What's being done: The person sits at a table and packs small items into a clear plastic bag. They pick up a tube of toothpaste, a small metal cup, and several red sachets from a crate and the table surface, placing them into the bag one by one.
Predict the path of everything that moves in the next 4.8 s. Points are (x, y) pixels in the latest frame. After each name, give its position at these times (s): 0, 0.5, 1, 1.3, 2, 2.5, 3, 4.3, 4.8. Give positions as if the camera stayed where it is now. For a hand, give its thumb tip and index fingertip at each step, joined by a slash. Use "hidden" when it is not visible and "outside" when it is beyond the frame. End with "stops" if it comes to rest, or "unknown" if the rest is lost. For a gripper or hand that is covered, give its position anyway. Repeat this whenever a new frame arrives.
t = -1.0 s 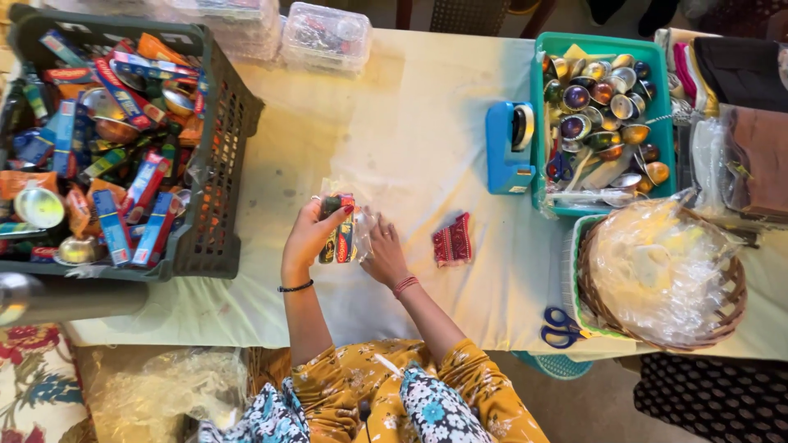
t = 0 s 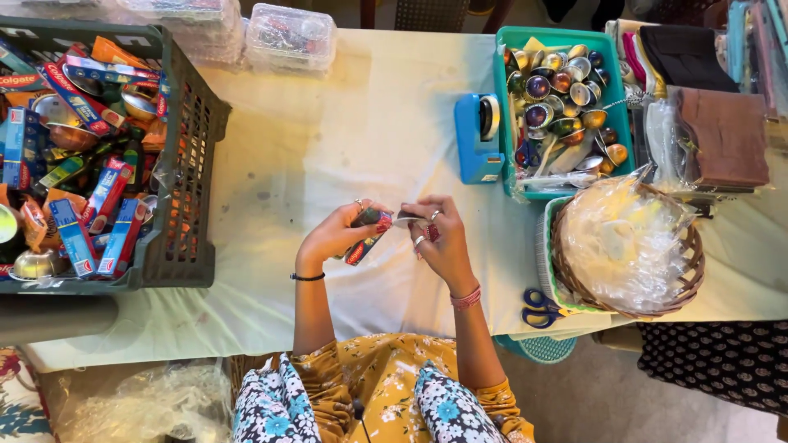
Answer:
small metal cup: (408, 219) (392, 242) (382, 246) (377, 245) (388, 245) (381, 235) stops
left hand: (384, 230)/(389, 217) (376, 233)/(384, 221) (377, 229)/(385, 219) (375, 230)/(384, 219) (365, 214)/(370, 213) (345, 206)/(347, 208) (369, 210)/(348, 190) (338, 319)/(315, 300) (204, 433)/outside
right hand: (415, 225)/(410, 207) (399, 247)/(399, 232) (393, 241)/(387, 234) (397, 246)/(387, 239) (404, 222)/(409, 209) (400, 244)/(404, 237) (400, 243)/(405, 237) (425, 276)/(423, 270) (429, 271)/(429, 268)

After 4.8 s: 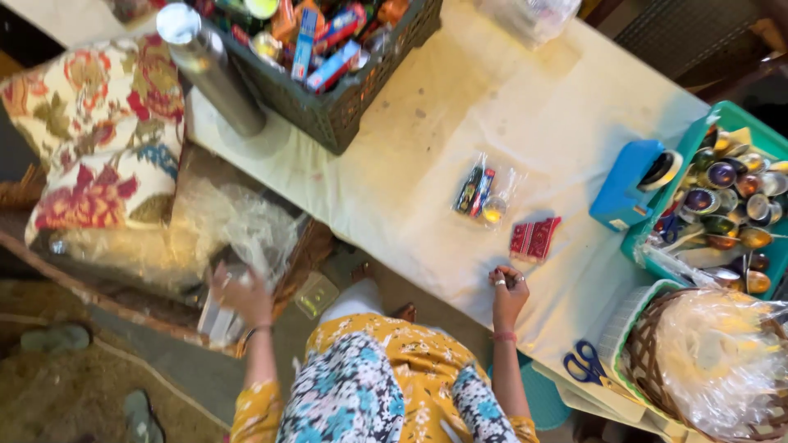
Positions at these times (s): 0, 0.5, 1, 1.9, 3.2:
clear plastic box: (223, 314) (229, 300) (227, 290) (224, 272) (255, 228)
left hand: (253, 267)/(224, 263) (247, 318)/(224, 299) unknown

